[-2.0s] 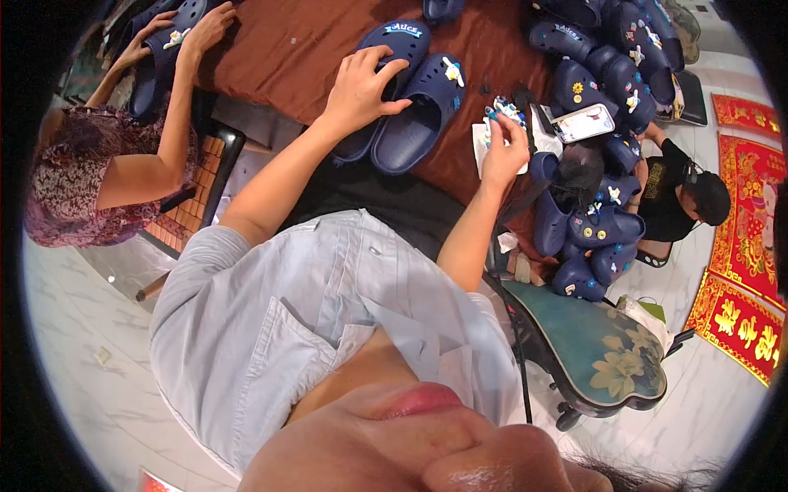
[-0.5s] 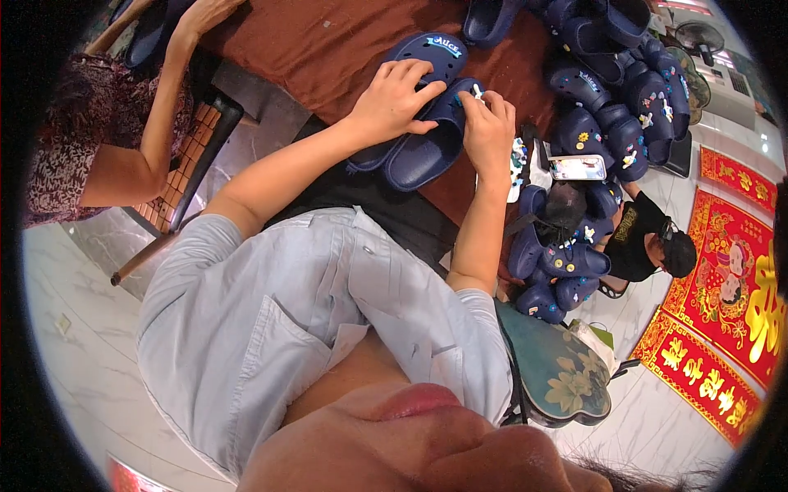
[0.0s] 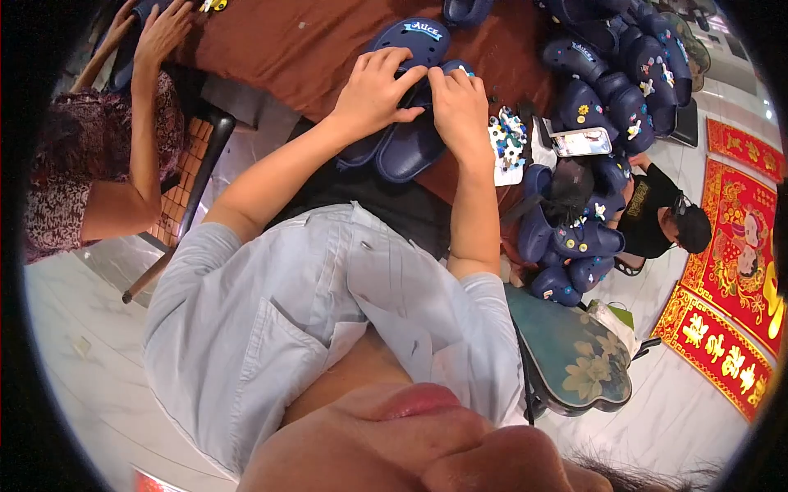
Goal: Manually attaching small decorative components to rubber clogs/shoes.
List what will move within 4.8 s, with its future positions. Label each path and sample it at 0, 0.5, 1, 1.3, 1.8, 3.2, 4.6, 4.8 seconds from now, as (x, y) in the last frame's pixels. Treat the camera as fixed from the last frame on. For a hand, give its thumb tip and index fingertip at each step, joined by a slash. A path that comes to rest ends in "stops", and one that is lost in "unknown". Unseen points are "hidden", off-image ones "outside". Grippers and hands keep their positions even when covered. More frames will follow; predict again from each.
small pale pink charm: hidden hidden hidden hidden (499, 118) (462, 126) stops
right hand: (436, 91)/(433, 80) (444, 87)/(444, 78) (508, 174)/(511, 168) (503, 164)/(508, 159) (493, 116)/(503, 111) (454, 137)/(456, 124) (500, 167)/(508, 161) (493, 158)/(504, 150)

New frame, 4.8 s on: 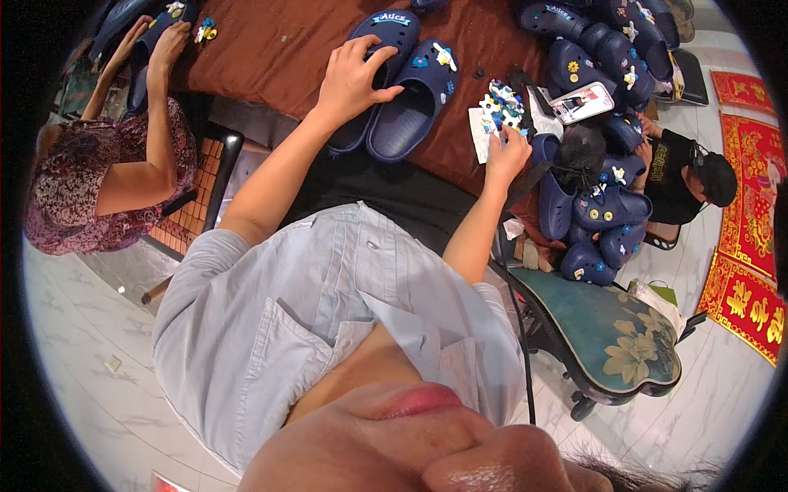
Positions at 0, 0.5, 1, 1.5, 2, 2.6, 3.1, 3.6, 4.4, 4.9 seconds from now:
round red charm: hidden hidden hidden hidden (409, 105) (362, 35) (371, 44) stops
right hand: (496, 138)/(505, 128) (508, 137)/(511, 128) (500, 134)/(504, 126) (516, 129)/(522, 129) (408, 104)/(420, 96) (386, 83)/(400, 53) unknown

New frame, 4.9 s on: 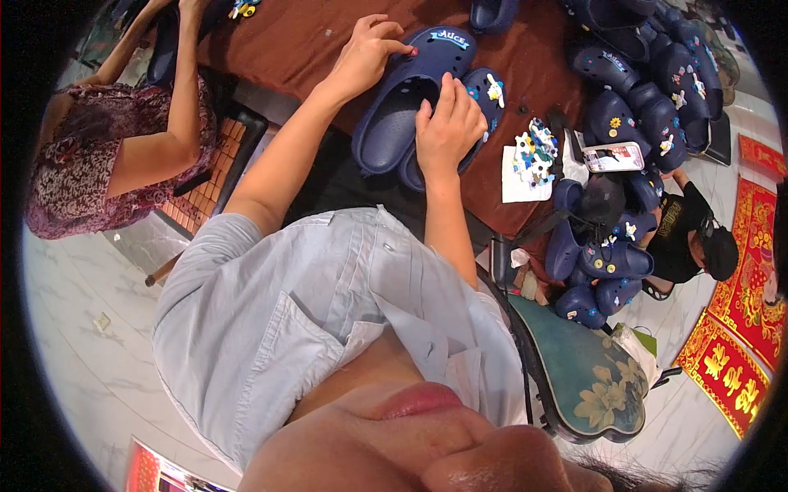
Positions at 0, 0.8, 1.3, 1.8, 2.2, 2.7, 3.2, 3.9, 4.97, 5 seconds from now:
navy clog with Alice banner: (411, 91) (413, 90) (418, 90) (420, 87) (415, 94) (398, 85) stops
round red charm: (412, 52) (413, 49) (391, 47) stops
oblong red and black charm: hidden hidden (529, 117) (530, 107) (538, 130) (463, 80) (458, 63) (457, 60) (422, 52) (425, 52)
left hand: (388, 52)/(410, 48) (377, 71)/(408, 50) (392, 101)/(411, 88) (402, 114)/(420, 104) (419, 80)/(440, 65) (391, 71)/(405, 54) (403, 90)/(428, 72) stops
right hand: (425, 105)/(450, 77) (424, 102)/(450, 74) (527, 113)/(530, 101) (525, 103)/(529, 102) (537, 117)/(540, 107) (478, 70)/(477, 59) (465, 65)/(470, 57) (462, 67)/(462, 56) (439, 55)/(447, 49) (439, 56)/(447, 49)

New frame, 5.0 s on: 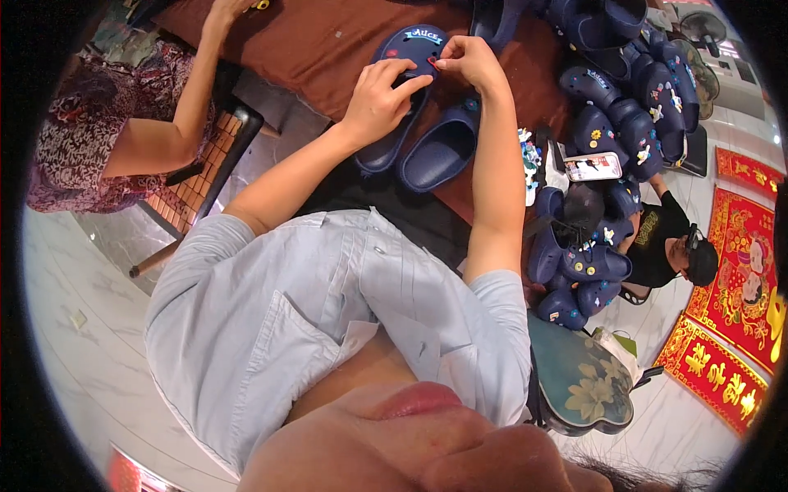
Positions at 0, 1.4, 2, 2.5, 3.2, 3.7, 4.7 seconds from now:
oblong red and black charm: (433, 61) (430, 56) (440, 62) (449, 69) stops
small white figure charm: hidden hidden hidden hidden hidden (525, 184) (455, 69)
left hand: (403, 95)/(430, 80) (402, 90)/(429, 75) (397, 89)/(427, 74) (402, 75)/(426, 70) (410, 85)/(437, 78) (412, 86)/(439, 78) (401, 84)/(396, 49)
right hand: (438, 67)/(446, 61) (426, 68)/(437, 60) (426, 70)/(428, 65) (521, 144)/(524, 134) (525, 188)/(529, 185) (518, 187)/(525, 182) (456, 74)/(459, 66)

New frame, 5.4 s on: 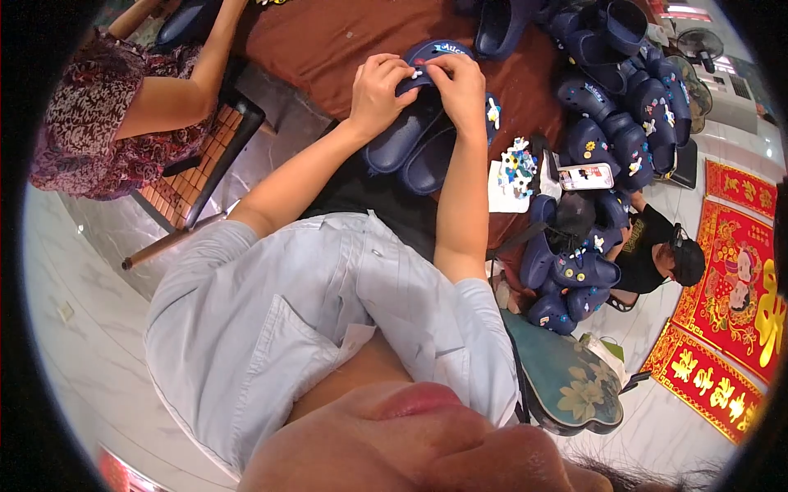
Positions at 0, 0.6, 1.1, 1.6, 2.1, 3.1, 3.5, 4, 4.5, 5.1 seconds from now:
navy clog with Alice banner: (414, 103) (412, 103) (414, 101) (421, 99) (418, 98) (430, 99) (421, 85) (427, 76) (503, 43) (519, 39)
navy clog with white and blue charms: (441, 150) (441, 150) (441, 150) (441, 150) (441, 150) (453, 138) (443, 129) (449, 118) (513, 99) (543, 84)
blue flower charm: (477, 112) (477, 112) (477, 112) (477, 112) (477, 112) (477, 112) (477, 112) (475, 96) (540, 78) hidden
small pale pink charm: (484, 152) (484, 152) (484, 152) (484, 152) (484, 152) (484, 152) (484, 152) (489, 144) (550, 138) hidden
round red charm: (420, 61) (420, 61) (420, 61) (420, 61) (420, 61) (420, 61) (420, 61) (435, 50) hidden hidden
oblong red and black charm: (455, 76) (455, 76) (455, 76) (455, 76) (455, 76) (455, 76) (455, 76) (455, 67) (521, 41) hidden
small white figure charm: (416, 74) hidden hidden hidden hidden (567, 49) stops
left hand: (416, 91)/(412, 73) (412, 74)/(407, 67) (412, 73)/(406, 68) (413, 100)/(413, 73) (396, 87)/(408, 78) (422, 138)/(464, 119) (429, 115)/(455, 89) (430, 101)/(441, 87) (485, 75)/(505, 63) (545, 62)/(563, 49)
right hand: (428, 71)/(428, 68) (436, 97)/(445, 83) (438, 97)/(445, 80) (435, 97)/(444, 79) (431, 93)/(439, 78) (468, 154)/(472, 147) (462, 153)/(468, 145) (460, 153)/(469, 144) (454, 153)/(464, 143) (448, 149)/(455, 142)

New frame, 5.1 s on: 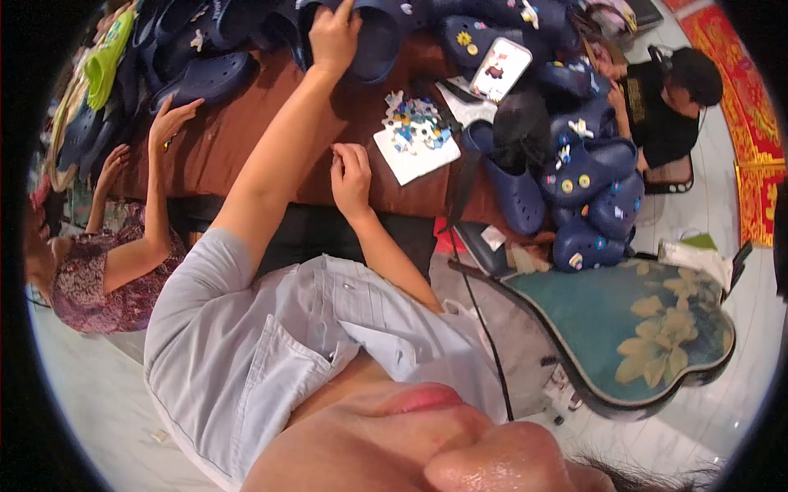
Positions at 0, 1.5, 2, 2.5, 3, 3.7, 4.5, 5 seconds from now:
navy clog with Alice banner: (308, 31) outside stops
navy clog with white and blue charms: (373, 37) (414, 11) stops
navy clog with Alice banner and white charms: hidden hidden hidden hidden hidden hidden outside (336, 156)
left hand: (358, 21)/outside (289, 20)/outside outside outside (253, 186)/(239, 163) outside outside (299, 154)/(296, 125)
right hand: (339, 158)/(337, 148) (341, 161)/(337, 153) (343, 162)/(339, 154) (344, 165)/(340, 155) (344, 160)/(339, 152) (342, 168)/(338, 159) (339, 169)/(335, 161) (377, 158)/(381, 143)

